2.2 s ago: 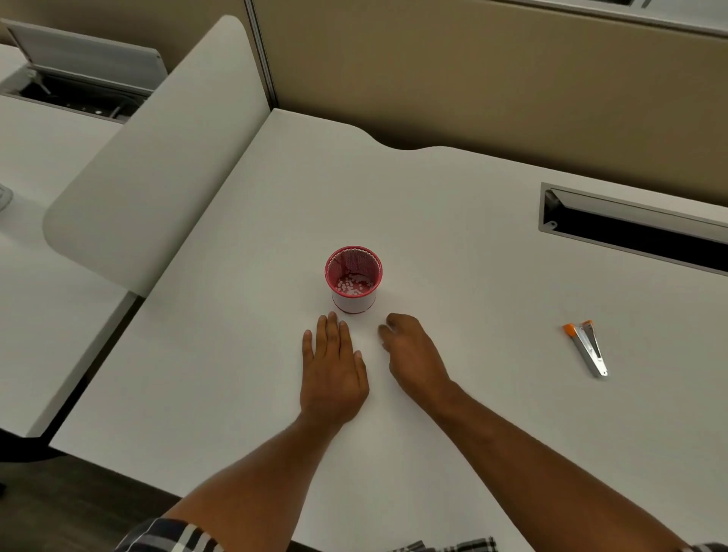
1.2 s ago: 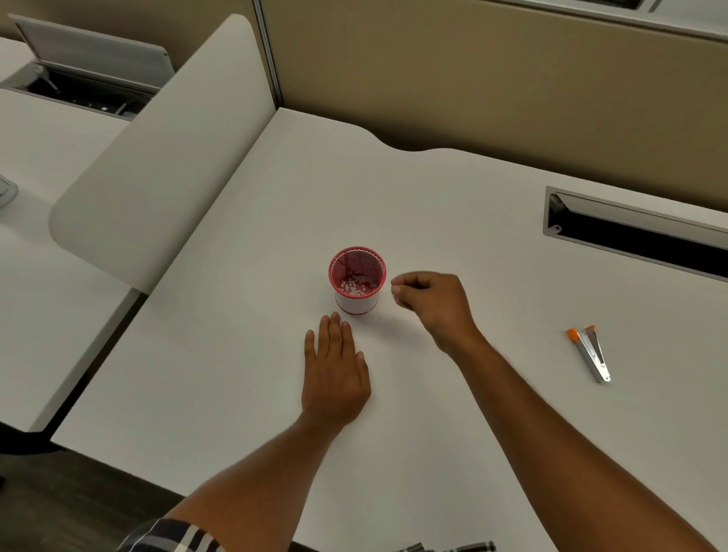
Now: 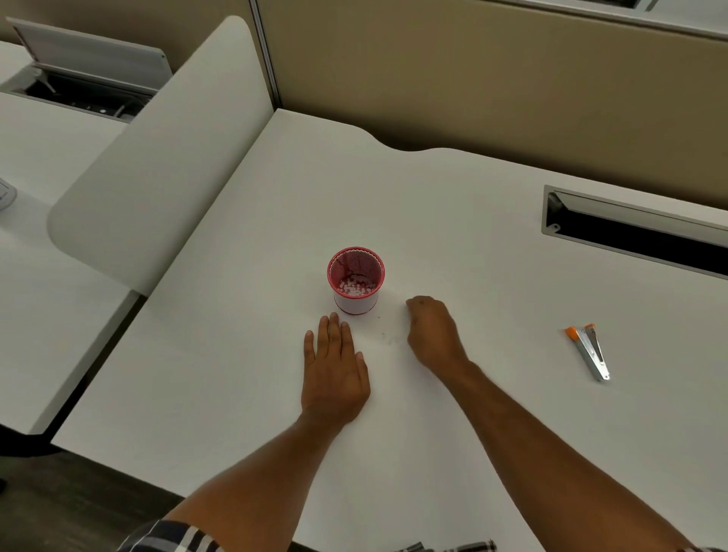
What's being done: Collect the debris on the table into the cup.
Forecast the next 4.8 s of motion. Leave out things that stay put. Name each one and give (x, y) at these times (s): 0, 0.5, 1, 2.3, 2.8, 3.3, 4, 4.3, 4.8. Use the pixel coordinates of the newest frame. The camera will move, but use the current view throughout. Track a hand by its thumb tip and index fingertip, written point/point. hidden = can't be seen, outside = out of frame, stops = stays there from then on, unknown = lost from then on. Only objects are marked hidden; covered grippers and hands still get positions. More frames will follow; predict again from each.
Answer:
tiny white paper bits: (388, 338) (393, 332) hidden hidden hidden (396, 308) (361, 269) (362, 268) (390, 340)
right hand: (424, 325)/(412, 322) (414, 341)/(398, 321) (404, 350)/(394, 323) (395, 369)/(396, 358) (387, 355)/(385, 350) (399, 311)/(396, 305) (373, 266)/(361, 266) (375, 266)/(362, 263) (401, 357)/(405, 345)

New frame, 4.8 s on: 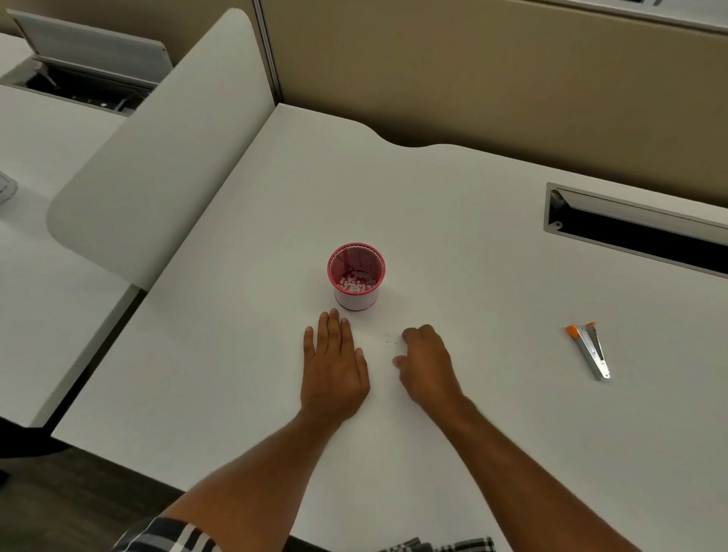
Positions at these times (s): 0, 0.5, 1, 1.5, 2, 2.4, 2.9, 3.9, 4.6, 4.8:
tiny white paper bits: (389, 340) (389, 340) (392, 332) (394, 324) (396, 316) (363, 258) hidden hidden hidden hidden
right hand: (401, 353)/(405, 342) (426, 327)/(422, 310) (384, 340)/(381, 334) (378, 340)/(376, 334) (397, 321)/(396, 314) (375, 257)/(362, 257) (407, 313)/(404, 304) (383, 340)/(385, 322) (384, 358)/(386, 356) (380, 351)/(381, 348)

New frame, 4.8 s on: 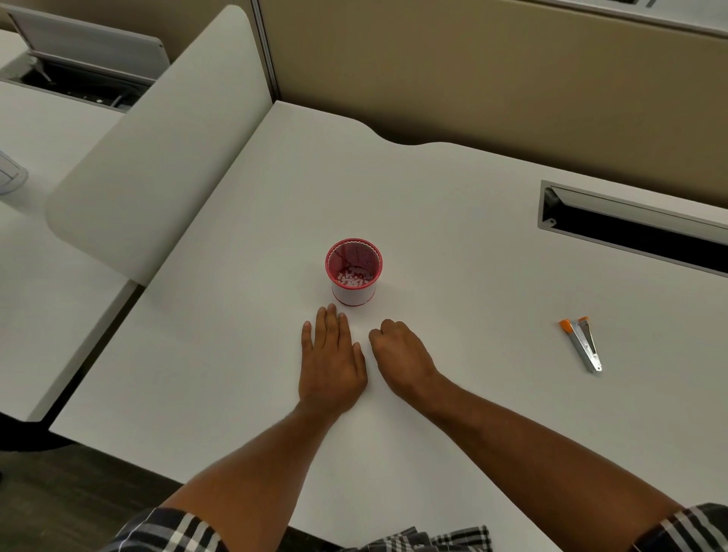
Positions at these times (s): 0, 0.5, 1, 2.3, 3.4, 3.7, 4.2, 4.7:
tiny white paper bits: hidden (393, 301) (356, 251) hidden (390, 323) (398, 324) hidden hidden
right hand: (378, 345)/(379, 343) (396, 309)/(391, 307) (369, 253)/(356, 249) (374, 347)/(393, 324) (382, 335)/(404, 317) (411, 322)/(401, 310) (391, 335)/(390, 336) (380, 330)/(381, 330)

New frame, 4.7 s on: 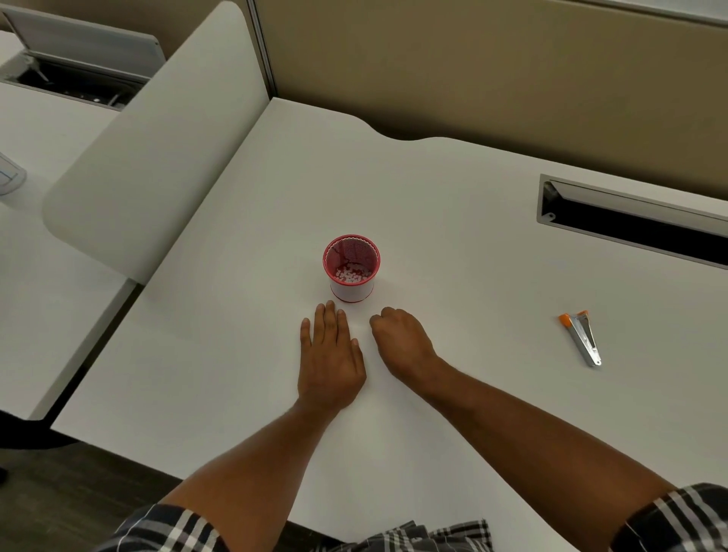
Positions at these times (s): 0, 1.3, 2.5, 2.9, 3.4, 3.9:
tiny white paper bits: hidden (388, 256) hidden (392, 301) (366, 236) hidden
right hand: (379, 326)/(380, 326) (397, 261)/(388, 259) (393, 323)/(394, 331) (396, 298)/(398, 311) (372, 236)/(365, 231) (392, 324)/(391, 329)

